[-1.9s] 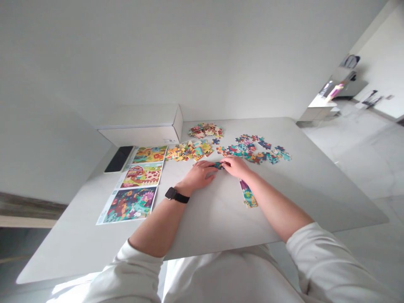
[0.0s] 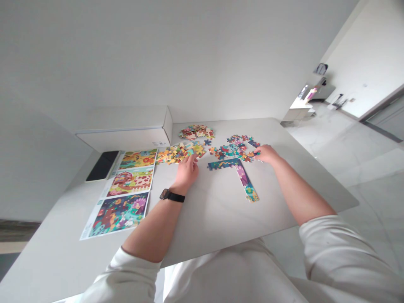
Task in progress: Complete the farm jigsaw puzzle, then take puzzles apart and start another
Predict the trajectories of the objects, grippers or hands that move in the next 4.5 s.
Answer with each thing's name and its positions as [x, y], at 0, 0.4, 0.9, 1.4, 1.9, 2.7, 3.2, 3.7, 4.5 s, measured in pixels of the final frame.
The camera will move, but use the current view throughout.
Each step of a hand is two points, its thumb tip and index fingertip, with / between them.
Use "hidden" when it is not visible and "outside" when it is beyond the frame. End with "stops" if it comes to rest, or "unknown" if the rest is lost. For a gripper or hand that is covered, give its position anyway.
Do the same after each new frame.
blue puzzle piece with orange flower: hidden [256, 143] [220, 159] [216, 164] [213, 165] [205, 168] stops
left hand: [194, 165]/[199, 157] [193, 164]/[193, 157] [204, 168]/[205, 159] [214, 169]/[216, 163] [210, 169]/[212, 163] [201, 172]/[205, 169] [203, 172]/[206, 169] [190, 161]/[191, 159] [192, 175]/[191, 168]
right hand: [254, 158]/[253, 154] [249, 149]/[252, 146] [217, 153]/[218, 145] [214, 159]/[212, 154] [214, 158]/[212, 157] [216, 157]/[214, 159] stops

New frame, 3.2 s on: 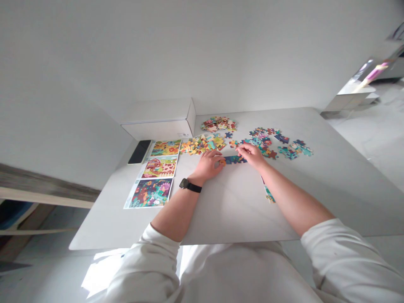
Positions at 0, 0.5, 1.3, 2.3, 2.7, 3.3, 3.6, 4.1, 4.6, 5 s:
dark blue corner puzzle piece: [206, 164] [206, 164] [210, 162] [213, 162] [214, 162] [217, 160] stops
left hand: [222, 164]/[225, 162] [210, 153]/[211, 150] [211, 166]/[210, 159] [214, 164]/[217, 160] [215, 165]/[218, 162] [213, 164]/[216, 161] [214, 164]/[216, 162] [215, 164]/[217, 162] [217, 164]/[219, 161] [215, 159]/[219, 158]
right hand: [237, 149]/[236, 152] [237, 149]/[236, 152] [238, 150]/[237, 152] [238, 149]/[236, 152] [246, 137]/[244, 140] [275, 140]/[272, 138] [264, 170]/[259, 166] [266, 173]/[259, 165] [268, 171]/[262, 164] [272, 159]/[265, 155]

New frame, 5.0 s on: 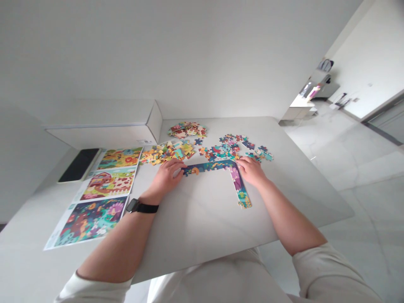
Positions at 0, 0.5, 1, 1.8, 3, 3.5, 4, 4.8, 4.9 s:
teal and orange puzzle piece: hidden hidden hidden hidden [245, 156] [234, 157] [199, 187] stops
left hand: [183, 170]/[187, 168] [183, 171]/[188, 168] [183, 171]/[187, 167] [184, 171]/[188, 166] [184, 171]/[188, 166] [191, 171]/[195, 165] [195, 180]/[193, 177] [198, 182]/[195, 180] [199, 183]/[195, 180]
right hand: [241, 166]/[234, 162] [245, 163]/[240, 156] [240, 164]/[239, 157] [242, 164]/[240, 159] [248, 153]/[246, 159] [238, 160]/[237, 158] [207, 188]/[204, 182] [239, 162]/[238, 158] [240, 161]/[239, 158]

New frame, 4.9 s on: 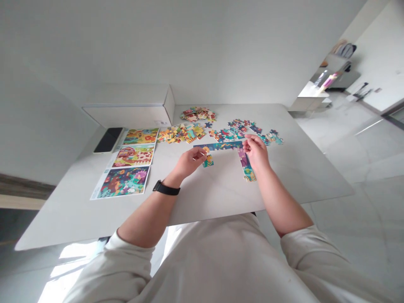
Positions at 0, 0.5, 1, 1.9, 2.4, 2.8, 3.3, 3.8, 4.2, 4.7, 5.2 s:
teal and orange puzzle piece: [208, 160] [216, 164] [221, 161] [258, 153] stops
white and teal puzzle piece: hidden hidden hidden [272, 135] [263, 132] [229, 156] [223, 161] [224, 162] [235, 168] [240, 176] [239, 178]
left hand: [209, 156]/[205, 156] [216, 160]/[212, 160] [220, 168]/[221, 155] [216, 166]/[220, 157] [215, 165]/[218, 157] [216, 165]/[216, 156] [219, 168]/[221, 159] [219, 168]/[221, 159] [229, 174]/[232, 167] [238, 181]/[242, 175] [237, 182]/[240, 178]
right hand: [247, 139]/[245, 137] [224, 155]/[225, 155] [222, 156]/[225, 158] [269, 139]/[273, 141] [262, 133]/[265, 132] [230, 154]/[232, 153] [225, 159]/[226, 158] [232, 152]/[230, 152] [249, 144]/[248, 142] stops

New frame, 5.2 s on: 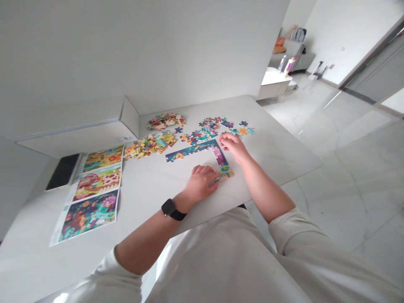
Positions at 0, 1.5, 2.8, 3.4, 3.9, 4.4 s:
left hand: [216, 182]/[220, 177] [212, 179]/[218, 167] [186, 170]/[188, 163] stops
right hand: [221, 140]/[220, 141] [215, 144]/[213, 144] [245, 133]/[244, 130] [243, 138]/[246, 134] [248, 137]/[249, 134] [242, 138]/[243, 137]

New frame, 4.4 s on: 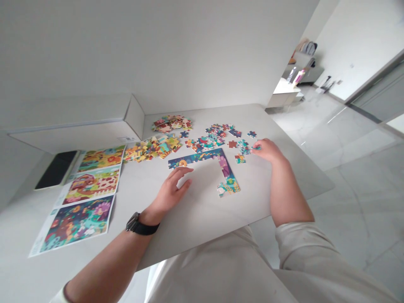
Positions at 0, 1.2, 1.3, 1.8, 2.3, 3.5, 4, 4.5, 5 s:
right hand: [250, 149]/[251, 147] [261, 149]/[262, 144] [261, 151]/[263, 145] [268, 148]/[269, 142] [265, 149]/[263, 143] [248, 148]/[244, 144] [249, 143]/[244, 139] [247, 144]/[241, 141] [238, 138]/[231, 134]

